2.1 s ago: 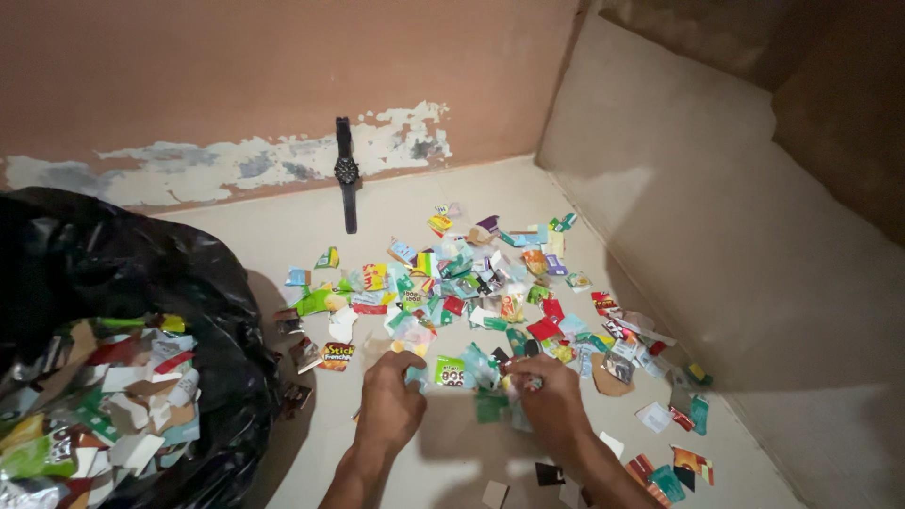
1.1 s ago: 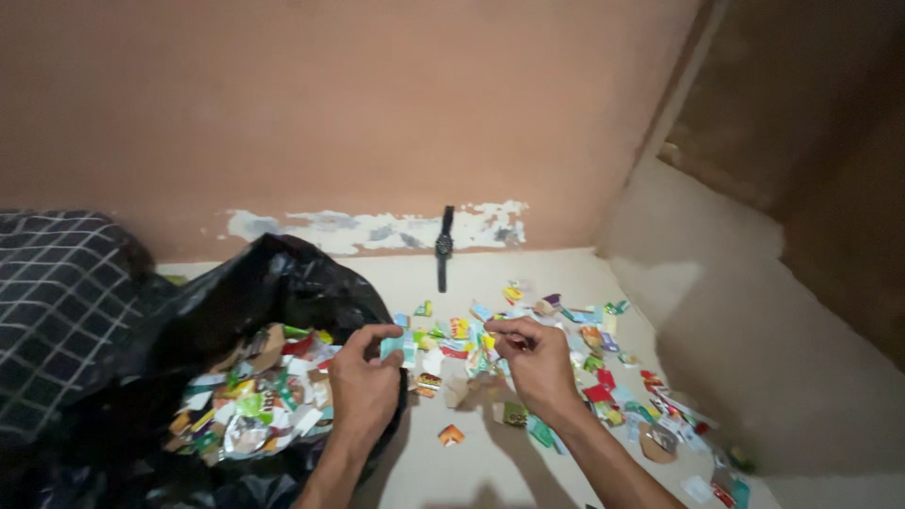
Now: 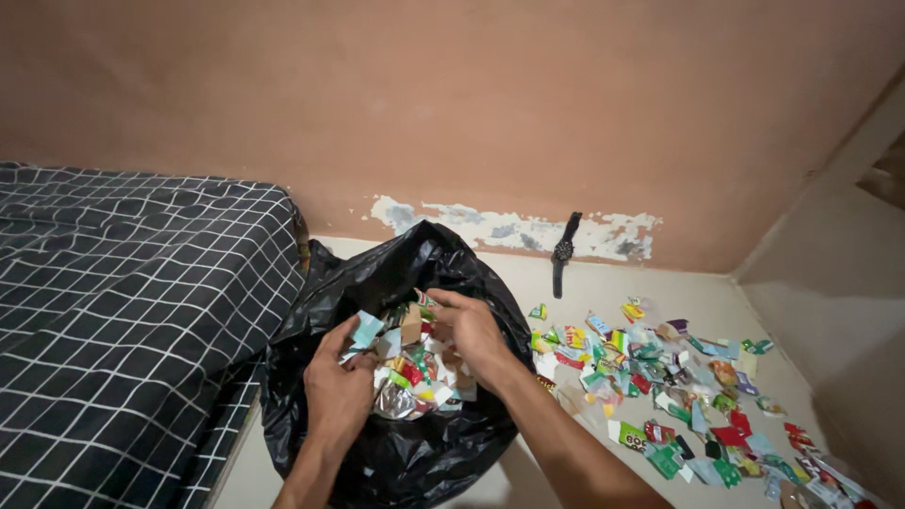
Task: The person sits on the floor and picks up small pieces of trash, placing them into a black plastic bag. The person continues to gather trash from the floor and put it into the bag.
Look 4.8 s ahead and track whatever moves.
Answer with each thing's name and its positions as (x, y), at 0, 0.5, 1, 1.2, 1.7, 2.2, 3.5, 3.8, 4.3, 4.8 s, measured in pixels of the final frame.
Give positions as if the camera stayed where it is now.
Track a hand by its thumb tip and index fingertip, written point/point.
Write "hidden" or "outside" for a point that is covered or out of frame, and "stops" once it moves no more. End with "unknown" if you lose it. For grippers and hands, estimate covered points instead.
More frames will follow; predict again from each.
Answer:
light blue wrapper scrap: (366, 329) (386, 347) (386, 347) (386, 347) (386, 347) (386, 347) hidden hidden hidden hidden
left hand: (365, 356)/(355, 317) (386, 365)/(359, 312) (399, 357)/(357, 308) (423, 351)/(393, 310) (507, 372)/(491, 335) (607, 408)/(610, 355) outside outside outside outside
right hand: (437, 310)/(423, 295) (467, 295)/(459, 283) (525, 301)/(497, 292) (553, 328)/(538, 313) (640, 392)/(663, 357) (735, 440)/(746, 395) outside outside outside outside

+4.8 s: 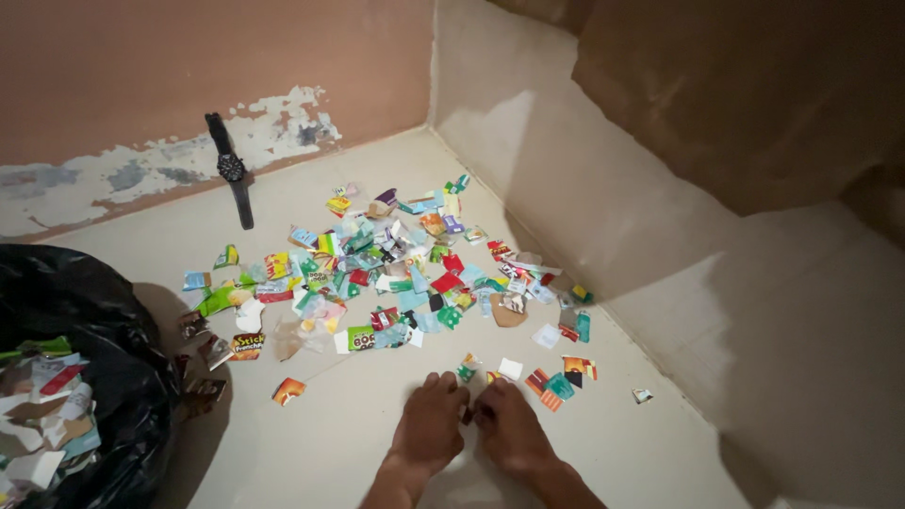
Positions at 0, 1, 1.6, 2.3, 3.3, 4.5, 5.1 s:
small white paper scrap: (464, 411) hidden (406, 354) (342, 319) outside outside hidden
bunch of black, yellow and white scraps: (481, 410) (499, 370) (485, 352) (448, 284) outside outside hidden
left hand: (450, 423)/(462, 416) (457, 388)/(465, 383) (412, 359)/(409, 356) (358, 307)/(354, 292) outside outside outside
right hand: (485, 417)/(479, 413) (505, 376)/(501, 368) (492, 353)/(493, 351) (462, 285)/(465, 286) (97, 350)/(116, 360) outside outside

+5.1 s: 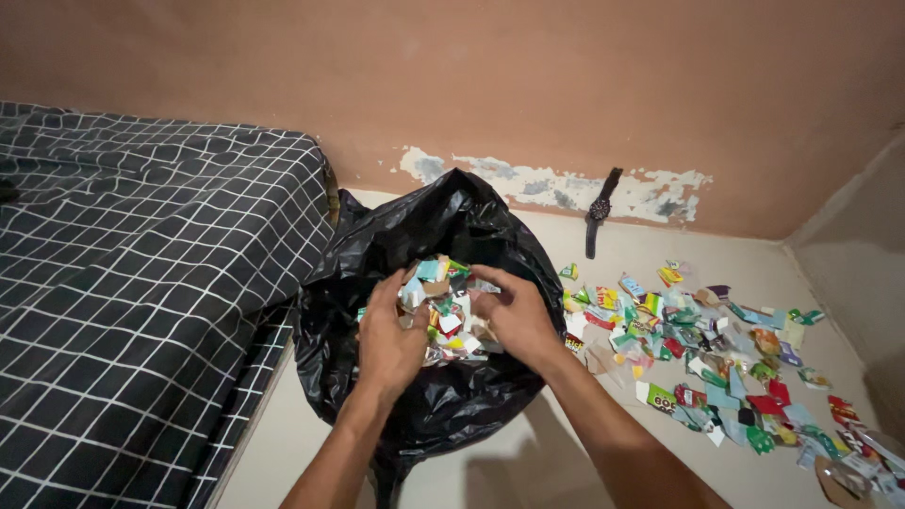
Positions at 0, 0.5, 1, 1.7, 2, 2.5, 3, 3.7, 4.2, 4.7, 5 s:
lime green wrapper with black lettering: (660, 400) (660, 400) (660, 400) (660, 400) (660, 400) (657, 387) (653, 394) (676, 366) (653, 321) (551, 304) (500, 300)
clear plastic wrapper with teal and yellow bits: hidden hidden hidden (633, 351) (633, 351) (633, 351) (634, 361) (642, 333) (590, 278) (475, 272) (424, 282)
left hand: (423, 307)/(399, 271) (471, 307)/(456, 275) (589, 314)/(579, 265) (630, 347)/(634, 317) (623, 357)/(625, 329) (622, 370)/(622, 342) (617, 366)/(624, 355) (635, 335)/(640, 325) (586, 299)/(591, 289) (469, 294)/(471, 285) (423, 307)/(422, 292)
right hand: (472, 295)/(470, 272) (550, 292)/(560, 266) (696, 311)/(710, 265) (701, 351)/(710, 325) (681, 361)/(688, 338) (657, 386)/(667, 361) (672, 394)/(666, 382) (688, 366)/(686, 352) (676, 330)/(670, 306) (571, 309)/(573, 305) (525, 305)/(519, 298)

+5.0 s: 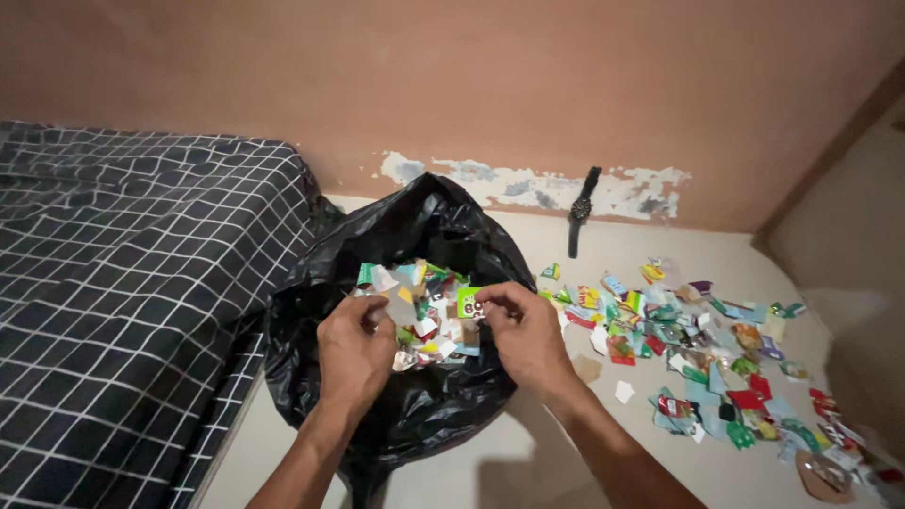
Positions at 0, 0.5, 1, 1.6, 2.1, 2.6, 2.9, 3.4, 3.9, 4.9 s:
lime green wrapper with black lettering: (471, 303) (436, 282) stops
crumpled green and teal wrapper: (674, 411) (674, 411) (674, 411) (674, 411) (674, 411) (674, 411) (674, 411) (670, 396) (666, 399) (686, 373)
left hand: (382, 313)/(382, 298) (381, 326)/(373, 285) (428, 321)/(413, 285) (516, 323)/(509, 285) (580, 341)/(581, 307) (601, 366)/(601, 340) (593, 387)/(601, 363) (585, 396)/(592, 384) (588, 399)/(592, 384) (598, 364)/(604, 362)
right hand: (487, 306)/(482, 300) (482, 324)/(462, 294) (530, 323)/(521, 286) (655, 325)/(648, 294) (720, 354)/(715, 330) (727, 383)/(725, 356) (704, 399)/(707, 375) (674, 410)/(680, 383) (682, 411)/(674, 400) (696, 389)/(693, 386)

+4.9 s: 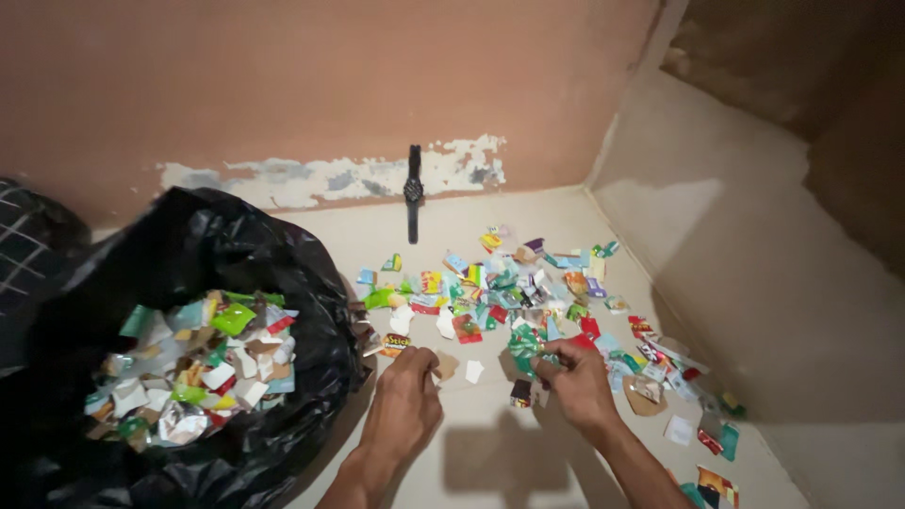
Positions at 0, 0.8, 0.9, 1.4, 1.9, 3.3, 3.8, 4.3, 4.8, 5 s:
orange scrap with white back: hidden (269, 364) (247, 367) (138, 387) (127, 381) hidden (162, 398) stops
crumpled green and teal wrapper: (525, 348) (389, 310) (357, 310) (239, 329) (188, 327) (195, 417) stops
left hand: (424, 372)/(432, 367) (213, 368)/(220, 352) (174, 374)/(178, 357) (29, 412)/(36, 390) (53, 394)/(50, 364) (59, 376)/(6, 340) (247, 339)/(211, 292) (396, 338)/(386, 292) (433, 374)/(437, 341) (439, 388)/(442, 353)
right hand: (534, 363)/(533, 359) (393, 335)/(392, 331) (359, 334)/(357, 336) (208, 345)/(214, 351) (145, 347)/(158, 361) (240, 324)/(244, 279) (389, 308)/(398, 261) (502, 333)/(511, 298) (527, 370)/(535, 342) (523, 386)/(535, 359)

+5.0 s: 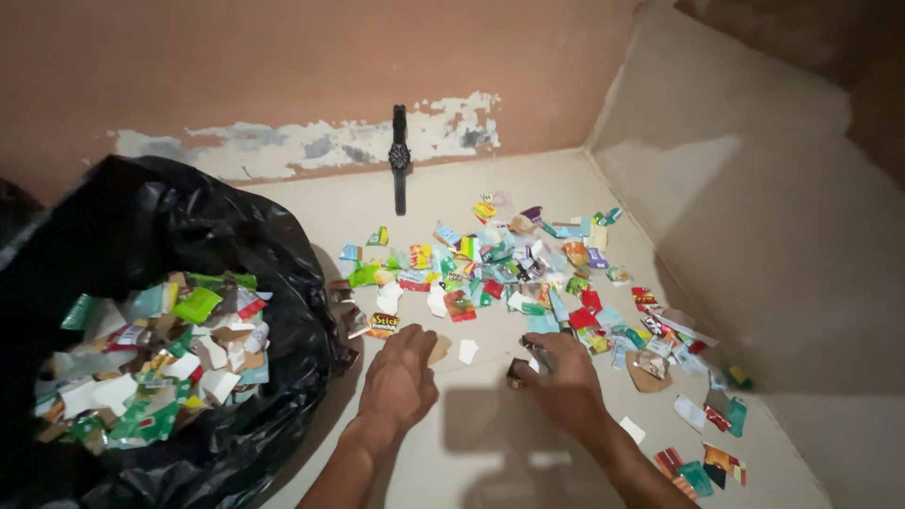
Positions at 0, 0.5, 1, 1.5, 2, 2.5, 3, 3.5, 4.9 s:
brown cardboard scrap: (438, 348) (440, 354) (444, 372) (441, 376) (440, 380) (435, 368) (343, 329) (24, 368) outside
black wrapper scrap with teal bit: (530, 344) (525, 350) (513, 366) (512, 371) (509, 376) (505, 366) (451, 303) (268, 274) hidden
left hand: (425, 373)/(428, 335) (431, 382)/(438, 353) (435, 392)/(434, 368) (432, 396)/(429, 363) (431, 401)/(431, 364) (430, 391)/(423, 356) (346, 358)/(330, 318) (49, 408)/(17, 365) (157, 374)/(127, 314)
right hand: (518, 368)/(530, 338) (517, 381)/(521, 353) (523, 381)/(513, 370) (519, 382)/(521, 352) (506, 381)/(520, 372) (518, 357)/(512, 362) (456, 308)/(456, 301) (266, 285)/(268, 282) (374, 269)/(368, 231)

